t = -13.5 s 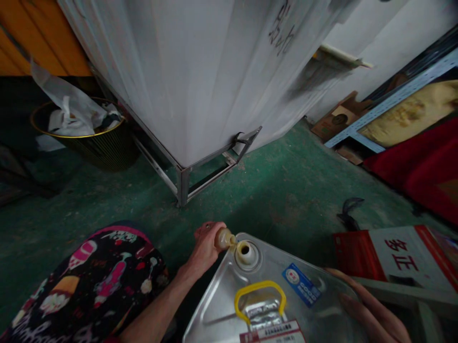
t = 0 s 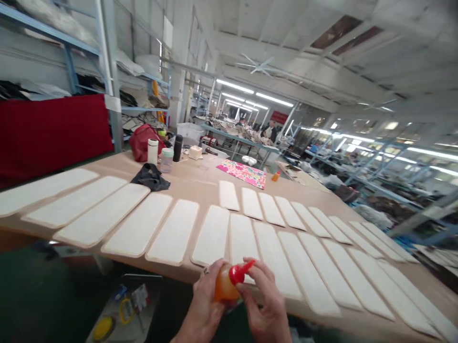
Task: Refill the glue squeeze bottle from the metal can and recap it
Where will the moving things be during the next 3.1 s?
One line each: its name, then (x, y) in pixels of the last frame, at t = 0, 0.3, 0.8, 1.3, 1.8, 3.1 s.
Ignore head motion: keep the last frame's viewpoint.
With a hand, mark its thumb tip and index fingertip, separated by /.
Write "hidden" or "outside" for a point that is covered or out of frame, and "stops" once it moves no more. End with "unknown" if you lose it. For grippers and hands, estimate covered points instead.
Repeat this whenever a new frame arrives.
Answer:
translucent amber glue squeeze bottle: (226, 285) outside outside outside outside outside
red nozzle cap: (239, 272) (295, 305) hidden outside outside outside
left hand: (232, 301)/(227, 263) outside/(287, 304) unknown
right hand: (244, 282)/(242, 271) (298, 318)/(303, 285) unknown

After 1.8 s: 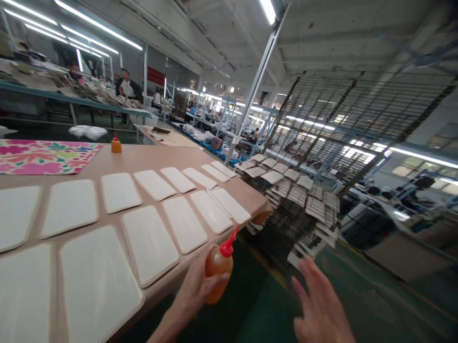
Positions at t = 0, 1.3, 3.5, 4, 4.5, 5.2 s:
translucent amber glue squeeze bottle: (218, 272) (326, 234) hidden hidden (255, 182) (253, 186)
red nozzle cap: (228, 245) (320, 216) hidden hidden (254, 181) (255, 182)
left hand: (232, 279)/(225, 252) (332, 230)/(319, 224) unknown
right hand: (286, 308)/(298, 265) (341, 219)/(320, 209) unknown

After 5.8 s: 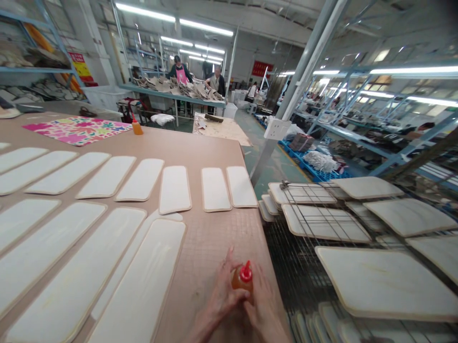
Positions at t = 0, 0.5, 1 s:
translucent amber glue squeeze bottle: (242, 282) (236, 271) (229, 270)
red nozzle cap: (246, 272) (243, 270) (237, 267)
left hand: (245, 297)/(230, 248) (239, 286)/(228, 243) (234, 284)/(225, 243)
right hand: (248, 298)/(252, 267) (254, 286)/(260, 261) (239, 270)/(234, 262)

